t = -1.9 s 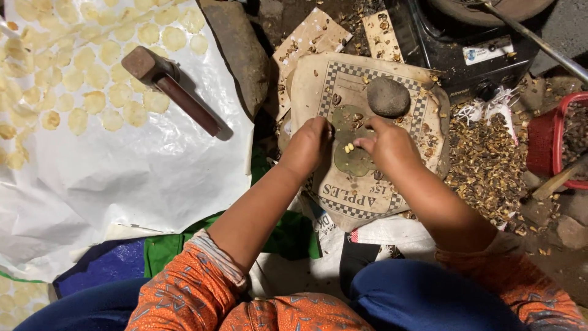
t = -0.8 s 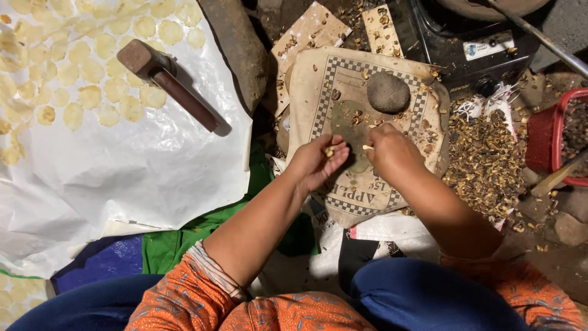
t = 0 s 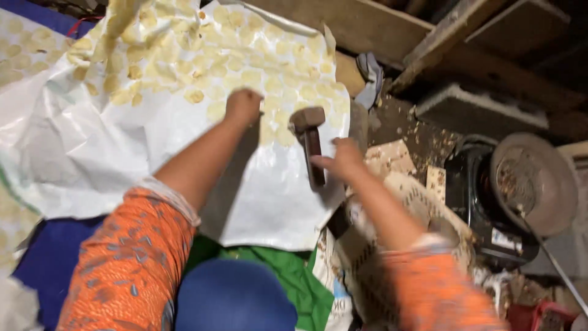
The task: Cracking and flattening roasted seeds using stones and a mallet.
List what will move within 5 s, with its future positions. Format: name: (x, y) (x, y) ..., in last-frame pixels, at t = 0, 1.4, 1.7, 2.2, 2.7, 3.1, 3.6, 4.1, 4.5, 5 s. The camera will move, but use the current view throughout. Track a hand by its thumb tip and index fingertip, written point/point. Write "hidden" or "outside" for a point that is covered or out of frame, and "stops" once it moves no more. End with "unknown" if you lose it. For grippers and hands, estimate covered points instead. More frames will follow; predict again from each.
mallet with wooden handle: (311, 140) (345, 146) (367, 78) (361, 77) (356, 85) (348, 112) (335, 113) (335, 95) (322, 108) (324, 108)
left hand: (265, 96)/(268, 102) (312, 100)/(317, 90) (326, 94)/(331, 72) (276, 120)/(268, 95) (267, 108)/(267, 101) (310, 115)/(308, 112) (275, 122)/(274, 112) (283, 121)/(289, 111) (297, 108)/(299, 94) (271, 112)/(273, 105)
right hand: (316, 156)/(331, 145) (341, 155)/(354, 153) (363, 95)/(372, 101) (359, 82)/(365, 91) (355, 95)/(362, 98) (350, 123)/(360, 123) (330, 119)/(347, 118) (338, 106)/(346, 113) (327, 118)/(343, 115) (327, 111)/(344, 109)

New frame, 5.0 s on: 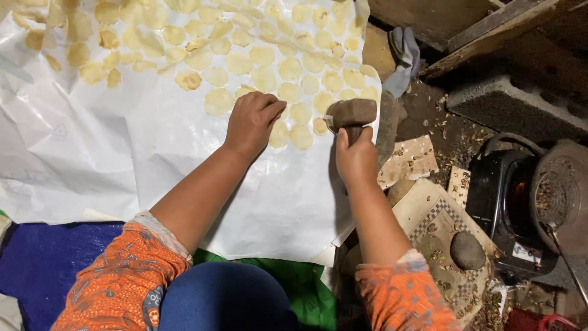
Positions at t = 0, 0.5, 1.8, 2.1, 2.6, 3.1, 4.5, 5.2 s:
mallet with wooden handle: (352, 129) (374, 133) (356, 145) (339, 150) (359, 154) (329, 167) (363, 109) (330, 126)
white plastic sheet with flattened chips: (198, 121) (198, 121) (198, 121) (198, 121) (198, 121) (198, 121) (177, 101) (189, 97)
left hand: (280, 115)/(283, 107) (319, 143)/(320, 140) (262, 110)/(254, 89) (253, 106)/(250, 98) (307, 154)/(311, 137) (270, 127)/(262, 101) (277, 93)/(260, 46) (53, 82)/outside
right hand: (349, 123)/(369, 123) (364, 136)/(371, 134) (344, 150)/(355, 155) (335, 152)/(354, 149) (349, 157)/(359, 159) (323, 165)/(341, 162) (350, 109)/(358, 117) (366, 113)/(366, 121)

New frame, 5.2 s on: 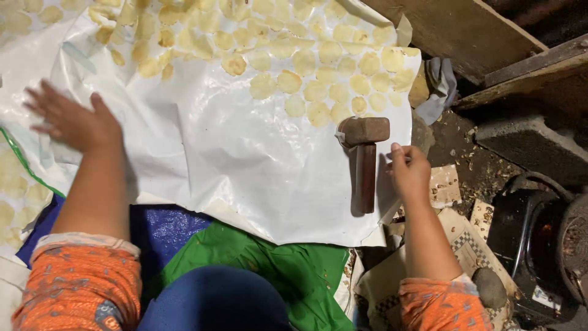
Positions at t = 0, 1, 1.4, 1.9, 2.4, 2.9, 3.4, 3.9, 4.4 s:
mallet with wooden handle: (366, 156) (366, 156) (357, 151) (349, 182) stops
white plastic sheet with flattened chips: (230, 120) (227, 106) (230, 108) (252, 102) (311, 99) stops
wire strainer ladle: (577, 250) (577, 250) (577, 250) (577, 250) (577, 250) (577, 250) (556, 251) (587, 234) (569, 217)
left hand: (104, 97)/(42, 89) (95, 65)/(41, 32) (240, 103)/(213, 69) (221, 103)/(199, 61) (190, 178)/(195, 156) outside/(480, 312) (538, 312)/(529, 318) (564, 305)/(552, 307) (552, 293)/(538, 294)
right hand: (394, 145)/(392, 153) (417, 117)/(415, 119) (342, 163)/(356, 158) (364, 233)/(371, 224) outside outside outside (546, 313)/(558, 307) (544, 319)/(547, 309)

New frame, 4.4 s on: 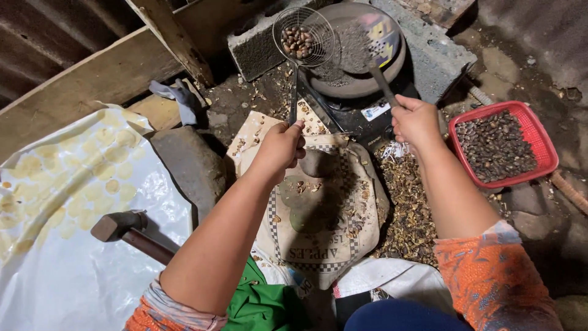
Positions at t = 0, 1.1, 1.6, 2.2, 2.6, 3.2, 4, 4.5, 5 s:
wire strainer ladle: (302, 41) (339, 72) stops
perforated metal spatula: (369, 46) (495, 59) (533, 151) (503, 161) (496, 156) (504, 154) stops
left hand: (302, 122)/(302, 133) (313, 214)/(299, 203) (297, 236)/(290, 216) (296, 237)/(289, 216) (294, 236)/(287, 218) (295, 236)/(291, 214) stops
right hand: (393, 109)/(395, 96) (482, 178)/(499, 155) (505, 230)/(517, 219) (488, 221)/(497, 213) (489, 219)/(498, 209) (426, 187)/(425, 179) (408, 163)/(409, 158) (403, 169)/(399, 160) (435, 156)/(433, 146)

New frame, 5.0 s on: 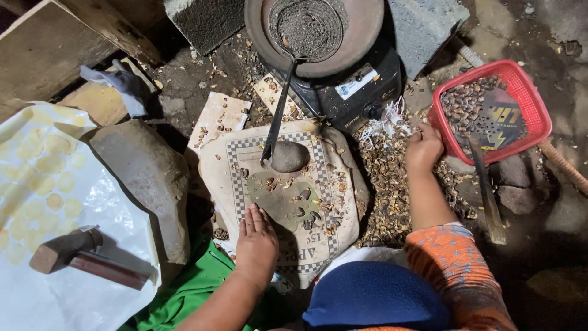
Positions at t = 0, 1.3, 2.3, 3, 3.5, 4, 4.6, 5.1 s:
wire strainer ladle: (307, 35) (307, 35) (307, 35) (303, 17) outside outside outside (288, 64)
perforated metal spatula: (490, 121) (475, 123) (490, 121) (457, 44) outside outside outside (527, 101)
left hand: (265, 236)/(259, 210) (263, 230)/(258, 207) (227, 141)/(262, 145) (255, 122)/(270, 134) (227, 115)/(248, 130) (202, 107)/(228, 122) (190, 110)/(219, 125) (267, 168)/(286, 172)
right hand: (417, 134)/(415, 123) (476, 182)/(472, 176) (496, 213)/(498, 199) (493, 163)/(488, 144) (387, 85)/(390, 62) (373, 82)/(376, 63) (367, 84)/(362, 65) (465, 184)/(473, 170)

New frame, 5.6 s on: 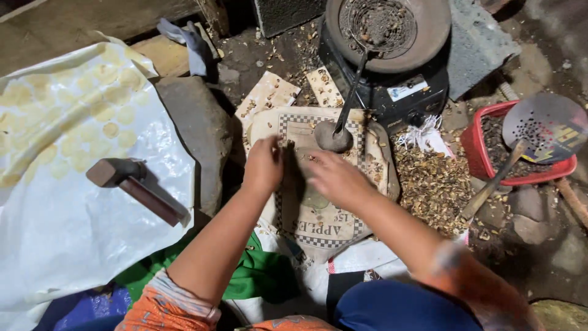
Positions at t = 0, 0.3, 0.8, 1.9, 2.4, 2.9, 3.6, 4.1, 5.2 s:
wire strainer ladle: (379, 29) (379, 29) (381, 42) (372, 23) (385, 3) (382, 40) stops
round grey stone: (334, 137) (334, 137) (334, 137) (334, 137) (334, 137) (334, 137) (334, 137) (325, 148) (320, 189)
apple-print cloth mat: (322, 182) (316, 171) (317, 188) (315, 182) stops
handful of brown roasted seeds: hidden hidden hidden hidden hidden (369, 35) (370, 43) (302, 175) hidden
left hand: (287, 148)/(284, 135) (289, 193)/(289, 179) (305, 194)/(312, 180) (351, 236)/(362, 226) (333, 304)/(351, 301) (329, 206)/(334, 194) (310, 178)/(315, 172) (298, 158)/(313, 156) (307, 187)/(303, 174)
right hand: (318, 180)/(315, 160) (363, 182)/(364, 173) (356, 121)/(357, 119) (444, 108)/(440, 98) (455, 106)/(452, 93) (408, 50)/(416, 47) (372, 34)/(374, 31) (320, 138)/(316, 129) (322, 195)/(323, 173)

